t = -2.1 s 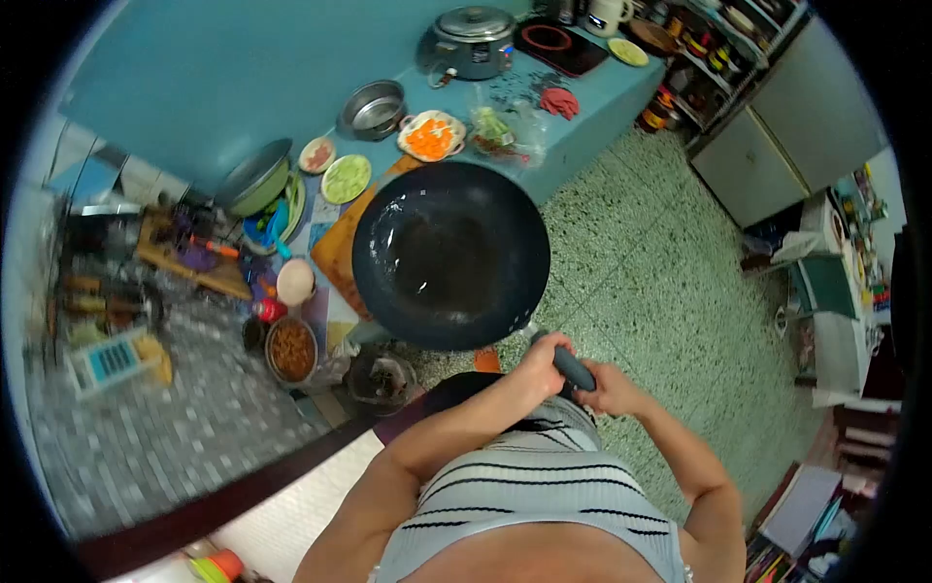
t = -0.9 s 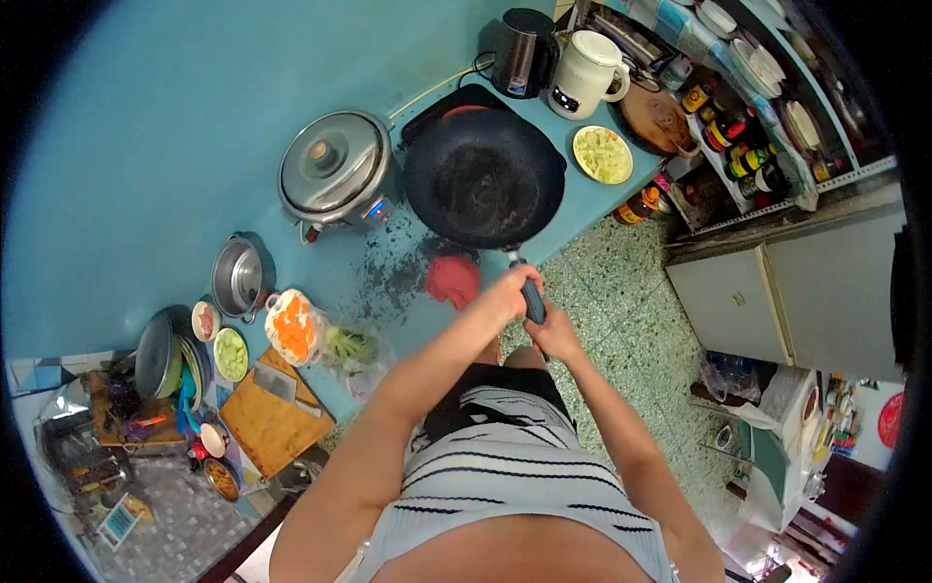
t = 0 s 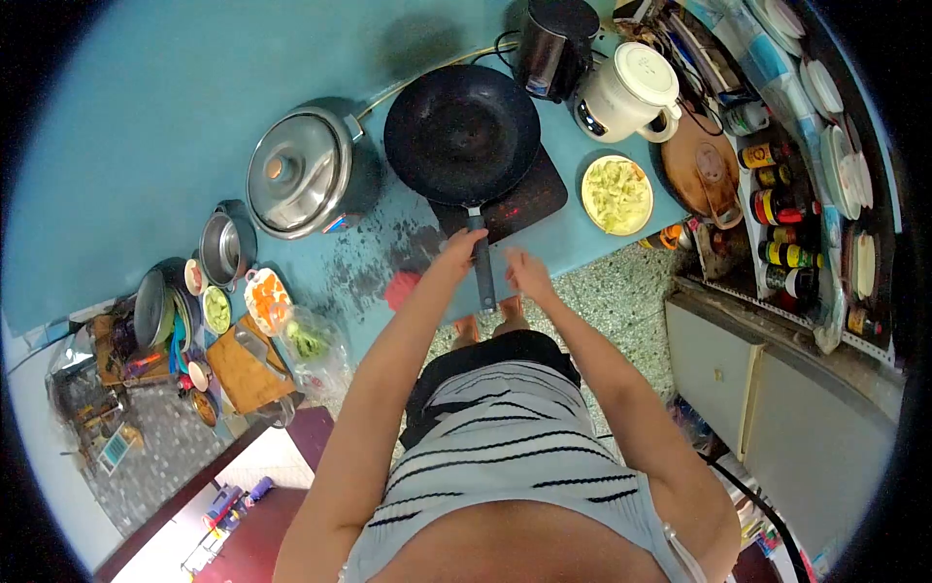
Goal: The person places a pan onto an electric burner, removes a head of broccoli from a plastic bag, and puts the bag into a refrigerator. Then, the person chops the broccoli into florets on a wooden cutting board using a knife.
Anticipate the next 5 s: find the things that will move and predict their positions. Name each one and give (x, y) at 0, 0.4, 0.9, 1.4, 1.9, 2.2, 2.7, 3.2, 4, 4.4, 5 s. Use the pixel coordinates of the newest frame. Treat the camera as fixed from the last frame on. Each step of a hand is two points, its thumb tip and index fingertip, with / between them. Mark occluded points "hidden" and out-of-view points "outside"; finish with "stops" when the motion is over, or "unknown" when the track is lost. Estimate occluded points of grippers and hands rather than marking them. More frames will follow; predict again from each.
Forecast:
clear plastic bag: (316, 353) (316, 353) (316, 353) (316, 353) (316, 353) (316, 333) (325, 332) (295, 351) (310, 338) stops
head of broccoli: (306, 340) (306, 340) (306, 340) (306, 340) (306, 340) (308, 331) (315, 332) (285, 347) (302, 333) stops
left hand: (483, 230)/(483, 232) (425, 291)/(432, 286) (399, 321)/(409, 315) (315, 424)/(321, 414) (289, 427)/(295, 418) (253, 413)/(260, 407) (253, 391)/(260, 386) (237, 382)/(246, 379) stops
right hand: (506, 257)/(509, 253) (548, 226)/(543, 190) (475, 255)/(483, 251) (331, 389)/(335, 382) (297, 353)/(299, 347) (303, 333)/(309, 314) (292, 337)/(303, 317) (252, 355)/(244, 345) (262, 322)/(260, 311) (262, 318)/(262, 308) (290, 322)/(290, 308)

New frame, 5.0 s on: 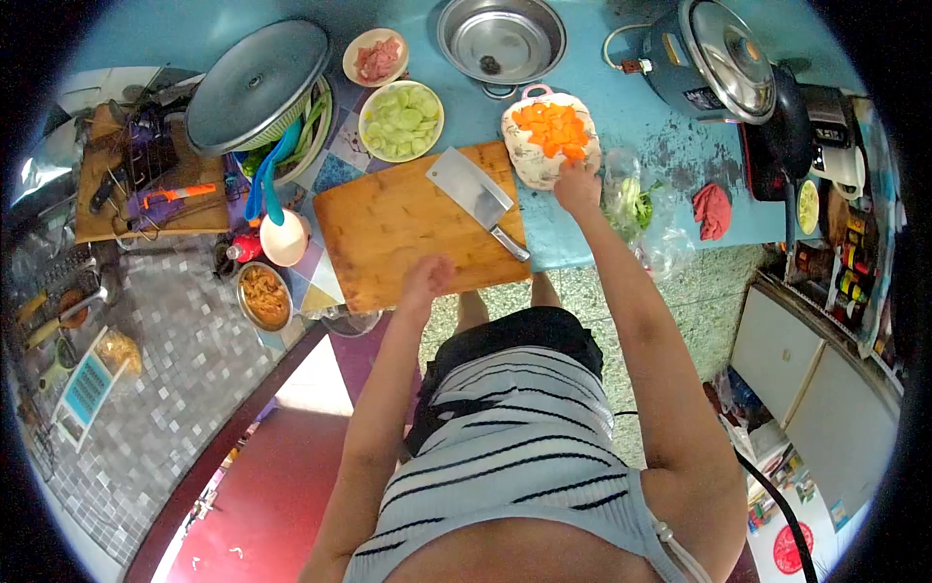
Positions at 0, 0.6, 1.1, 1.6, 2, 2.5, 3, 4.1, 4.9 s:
left hand: (433, 257)/(442, 254) (456, 262)/(463, 262) (448, 269)/(457, 268) (438, 271)/(447, 269) (434, 260)/(443, 259) (433, 263)/(439, 262) (434, 262)/(443, 264) (617, 197)/(601, 192) (597, 207)/(602, 187)
right hand: (562, 183)/(566, 165) (559, 180)/(565, 153) (557, 143)/(578, 117) (530, 152)/(517, 121) (541, 186)/(534, 167) (547, 129)/(549, 97) (542, 156)/(531, 130) (627, 206)/(642, 185) (632, 220)/(641, 198)

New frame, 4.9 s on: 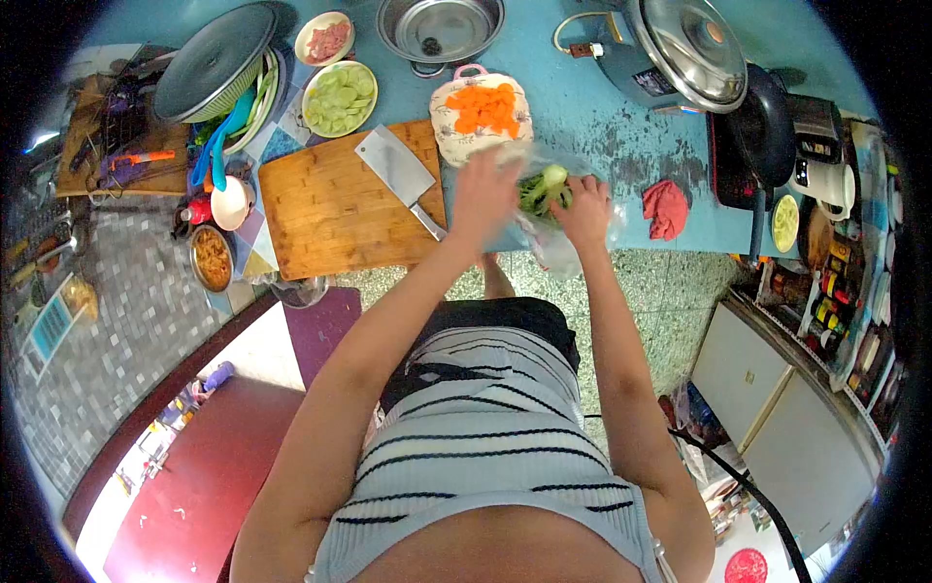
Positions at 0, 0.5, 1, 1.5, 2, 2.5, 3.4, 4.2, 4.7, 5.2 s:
clear plastic bag: (561, 213) (558, 217) (553, 217) (558, 199) (559, 186) (566, 223) (581, 205) (559, 201) stops
head of broccoli: (545, 194) (552, 207) (553, 222) (553, 207) (554, 212) (554, 168) (543, 137) (329, 179) (332, 190) (331, 188)
left hand: (506, 184)/(512, 164) (543, 190)/(556, 175) (534, 225)/(553, 211) (519, 217)/(532, 203) (520, 229)/(533, 217) (533, 192)/(518, 173) (501, 165)/(505, 157) (310, 218)/(310, 213) (339, 205)/(349, 204) (316, 198)/(290, 171)
right hand: (556, 204)/(569, 182) (579, 209)/(585, 192) (589, 179)/(602, 167) (594, 174)/(612, 157) (582, 170)/(584, 170) (593, 166)/(598, 164) (590, 193)/(610, 175) (402, 235)/(408, 206) (409, 223)/(415, 195) (381, 231)/(404, 207)

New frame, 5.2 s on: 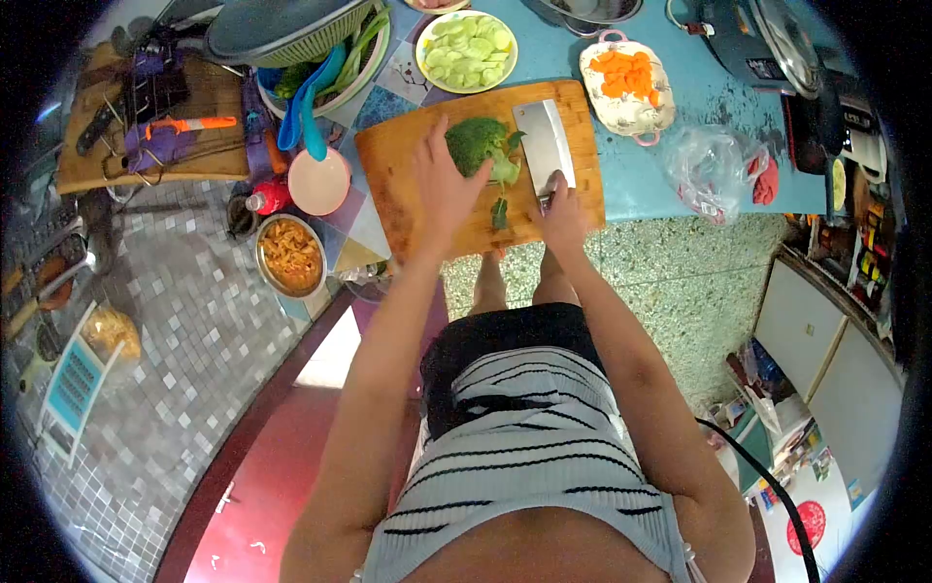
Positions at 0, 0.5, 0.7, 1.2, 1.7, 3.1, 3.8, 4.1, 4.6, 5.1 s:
head of broccoli: (482, 150) (480, 164) (478, 163) (478, 164) (476, 165) (445, 173) (408, 203) (377, 239) (285, 274) (337, 257)
steel cleaver: (545, 146) (529, 160) (509, 179) (498, 161) (496, 159) (542, 128) stops
broccoli stem and leaf trimmings: hidden hidden hidden hidden (510, 156) (496, 156) (473, 193) (475, 191) (377, 290) hidden
left hand: (485, 158)/(446, 125) (482, 164)/(436, 149) (478, 162)/(432, 149) (483, 167)/(436, 153) (481, 169)/(437, 155) (432, 164)/(412, 160) (375, 205)/(398, 194) (339, 246)/(370, 226) (254, 299)/(279, 267) (302, 272)/(329, 249)
right hand: (535, 200)/(562, 173) (548, 228)/(552, 213) (537, 240)/(541, 217) (524, 221)/(531, 211) (521, 199)/(524, 194) (502, 168)/(516, 144) (494, 206)/(484, 173) (483, 219)/(480, 190) (378, 314)/(387, 294) (444, 211)/(447, 193)

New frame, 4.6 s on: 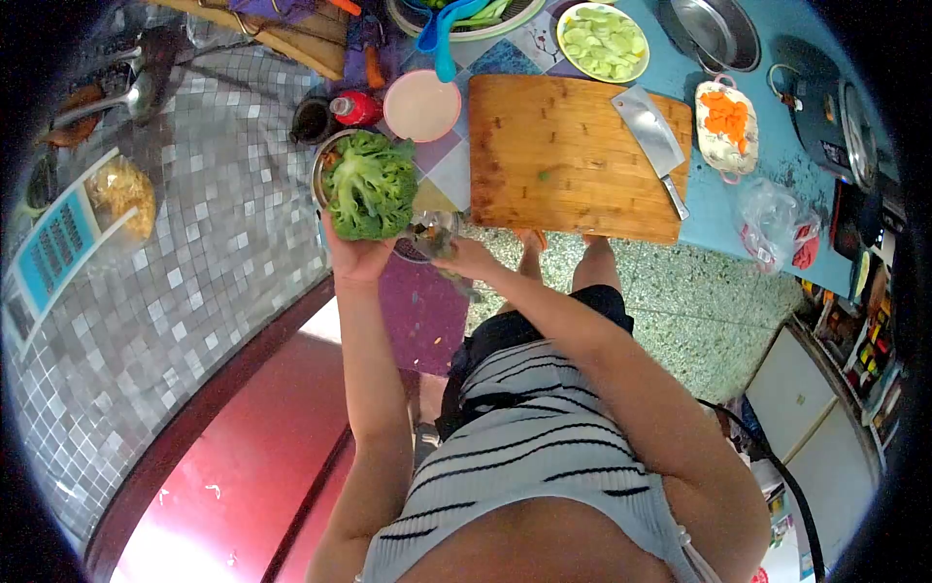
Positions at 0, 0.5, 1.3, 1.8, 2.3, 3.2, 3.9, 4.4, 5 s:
head of broccoli: (368, 185) (431, 187) (570, 158) (562, 145) (563, 145) (561, 154) (549, 156) (555, 155) (525, 158)
steel cleaver: (651, 137) (651, 137) (647, 133) (622, 181) (611, 177) (620, 173) (602, 197) (597, 185) (605, 173)
broccoli floret: hidden hidden hidden hidden hidden (589, 115) (612, 101) stops
left hand: (324, 202)/(362, 177) (387, 190)/(421, 176) (569, 152)/(549, 136) (569, 144)/(532, 119) (573, 149)/(535, 117) (568, 157)/(533, 127) (546, 167)/(525, 135) (559, 158)/(525, 130) (524, 164)/(507, 148)
right hand: (435, 266)/(446, 248) (543, 179)/(551, 163) (661, 190)/(676, 168) (654, 229)/(657, 216) (644, 227)/(645, 219) (628, 220)/(636, 232) (632, 240)/(634, 237) (623, 228)/(630, 226) (622, 216)/(628, 224)

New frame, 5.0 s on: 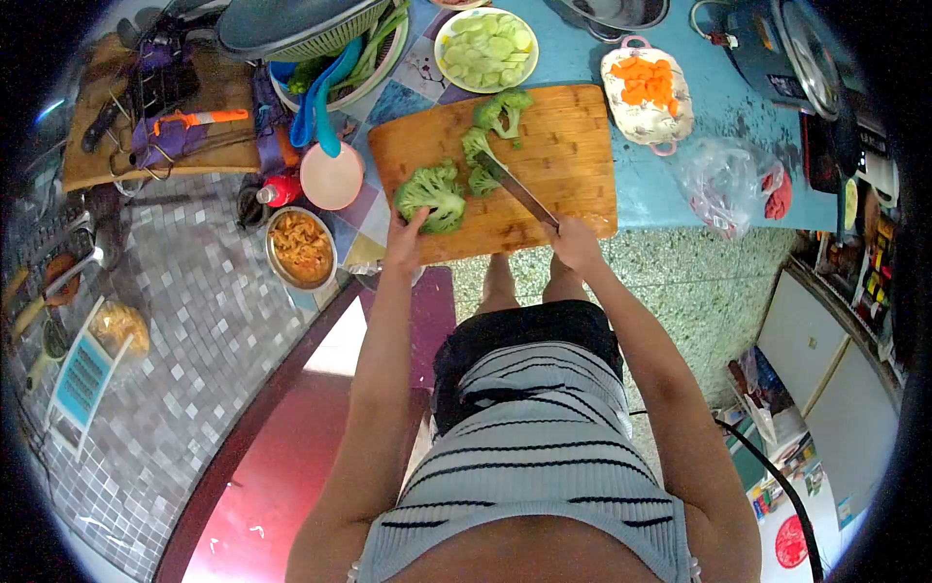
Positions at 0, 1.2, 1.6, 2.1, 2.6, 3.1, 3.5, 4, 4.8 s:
head of broccoli: (431, 198) (442, 193) (451, 200) (455, 197) (437, 197) (430, 196) (446, 206) (394, 221) (621, 203)
steel cleaver: (515, 188) (490, 222) (498, 232) (504, 216) (510, 209) (584, 140) stops
left hand: (428, 207)/(414, 192) (441, 214)/(412, 192) (458, 223)/(427, 205) (454, 218)/(423, 200) (430, 214)/(413, 195) (423, 214)/(415, 199) (444, 219)/(425, 195) (383, 231)/(380, 213) (606, 201)/(601, 181)
right hand: (544, 227)/(555, 230) (534, 256)/(539, 250) (546, 270)/(546, 257) (545, 248)/(547, 246) (533, 250)/(548, 254) (578, 199)/(599, 179) (464, 197)/(478, 166) (474, 187)/(475, 169) (710, 207)/(717, 195)

